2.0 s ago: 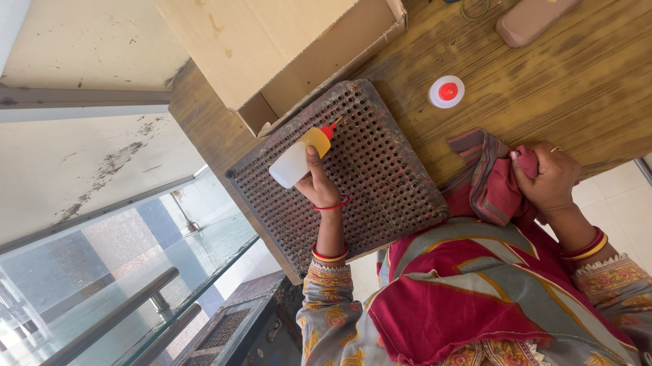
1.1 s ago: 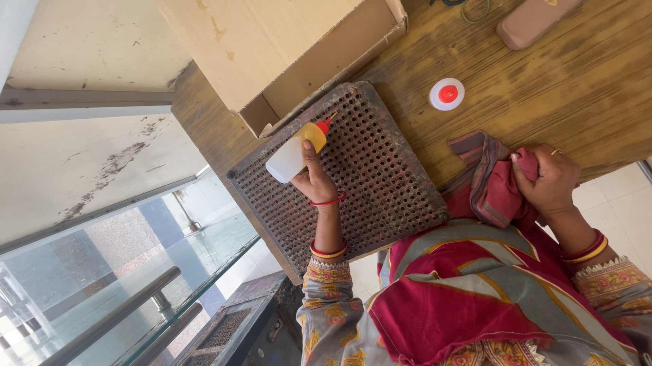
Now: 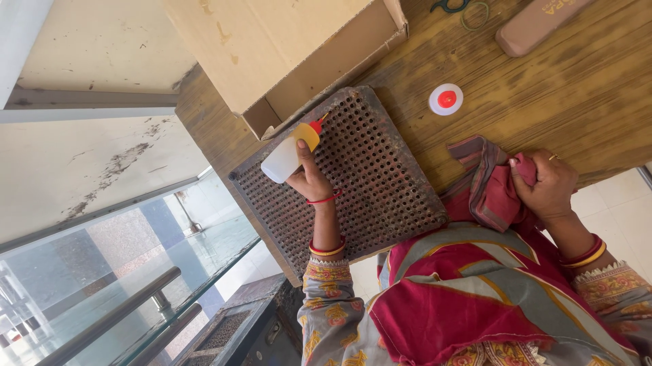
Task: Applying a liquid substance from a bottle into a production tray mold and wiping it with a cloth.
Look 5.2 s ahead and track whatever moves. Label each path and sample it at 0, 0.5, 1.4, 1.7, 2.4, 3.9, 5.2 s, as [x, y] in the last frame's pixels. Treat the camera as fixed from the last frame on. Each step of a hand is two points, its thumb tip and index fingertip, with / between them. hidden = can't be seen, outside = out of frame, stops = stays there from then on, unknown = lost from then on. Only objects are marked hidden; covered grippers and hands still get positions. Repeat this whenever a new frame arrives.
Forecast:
squeeze bottle with red nozzle and yellow liquid: [292, 151] [294, 151] [298, 156] [300, 165] [303, 173] [309, 180] [316, 186]
left hand: [301, 145]/[298, 138] [299, 144]/[296, 139] [305, 151]/[302, 144] [306, 159]/[304, 152] [308, 168]/[305, 159] [318, 173]/[314, 167] [325, 183]/[319, 175]

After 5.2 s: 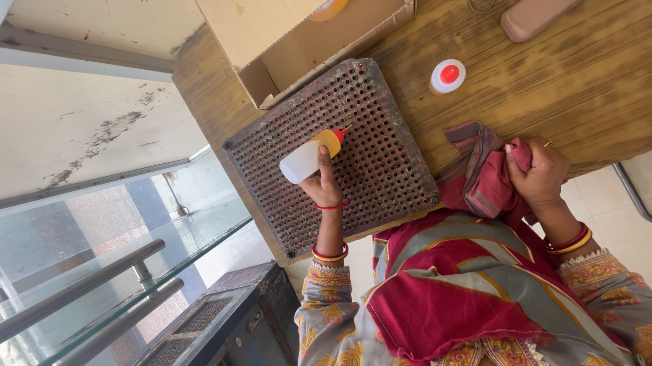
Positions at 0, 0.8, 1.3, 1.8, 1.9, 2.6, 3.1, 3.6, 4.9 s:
squeeze bottle with red nozzle and yellow liquid: [312, 156] [316, 162] [317, 165] [320, 170] [321, 170] [323, 174] [326, 179] [329, 177] [333, 187]
left hand: [322, 151]/[316, 145] [327, 158]/[322, 151] [325, 161]/[322, 154] [330, 166]/[324, 157] [330, 166]/[325, 156] [333, 169]/[328, 162] [337, 174]/[330, 166] [338, 174]/[332, 167] [344, 185]/[338, 177]

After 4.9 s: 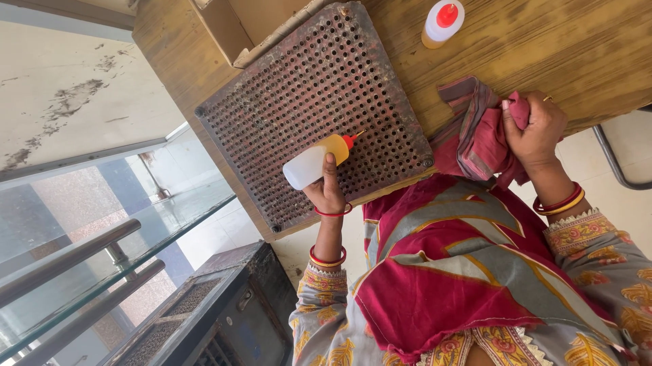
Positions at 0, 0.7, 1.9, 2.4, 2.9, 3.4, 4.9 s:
squeeze bottle with red nozzle and yellow liquid: [318, 161] [322, 168] [326, 173] [327, 175] [330, 181] [334, 182] [338, 188]
left hand: [329, 159]/[322, 150] [334, 165]/[327, 158] [338, 170]/[332, 163] [340, 174]/[334, 167] [342, 179]/[334, 172] [348, 180]/[341, 173] [352, 188]/[347, 180]

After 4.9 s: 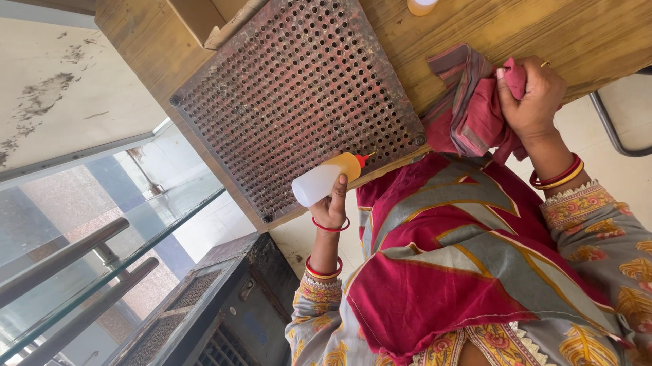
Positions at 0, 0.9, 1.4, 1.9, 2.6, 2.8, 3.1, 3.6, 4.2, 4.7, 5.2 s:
squeeze bottle with red nozzle and yellow liquid: [328, 178] [331, 180] [268, 120] [244, 53] [241, 58] [242, 61] [245, 66] [246, 72] [252, 77] [256, 85] [262, 93]
left hand: [342, 178]/[337, 169] [344, 181]/[339, 172] [268, 121]/[276, 104] [248, 42]/[248, 40] [246, 48]/[246, 48] [249, 48]/[245, 46] [251, 57]/[250, 56] [253, 63]/[249, 60] [260, 66]/[254, 63] [264, 76]/[259, 73] [271, 85]/[265, 78]

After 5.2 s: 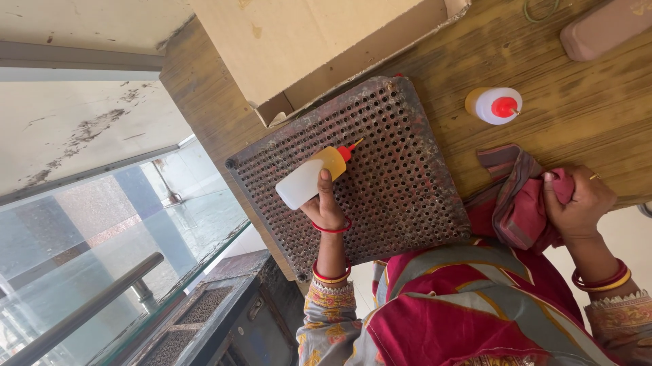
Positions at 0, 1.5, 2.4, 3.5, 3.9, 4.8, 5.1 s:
squeeze bottle with red nozzle and yellow liquid: [313, 177] [318, 195] [323, 201] [331, 212] [332, 217] [335, 221] [337, 227]
left hand: [324, 173]/[316, 161] [328, 192]/[322, 181] [332, 198]/[325, 186] [342, 210]/[333, 197] [342, 214]/[335, 202] [344, 219]/[338, 207] [350, 224]/[340, 207]

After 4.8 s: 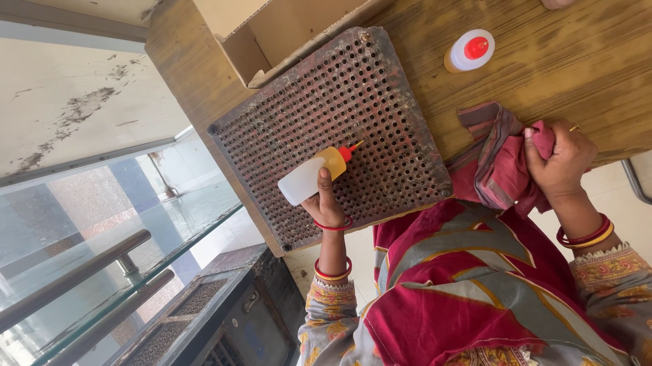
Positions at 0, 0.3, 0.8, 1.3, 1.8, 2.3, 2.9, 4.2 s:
squeeze bottle with red nozzle and yellow liquid: [314, 175] [315, 179] [317, 181] [321, 186] [324, 187] [325, 188] [329, 193] [335, 198]
left hand: [322, 171]/[317, 162] [327, 174]/[318, 161] [325, 177]/[320, 168] [330, 183]/[324, 173] [335, 183]/[326, 170] [334, 186]/[328, 177] [337, 192]/[330, 181] [344, 197]/[337, 187]

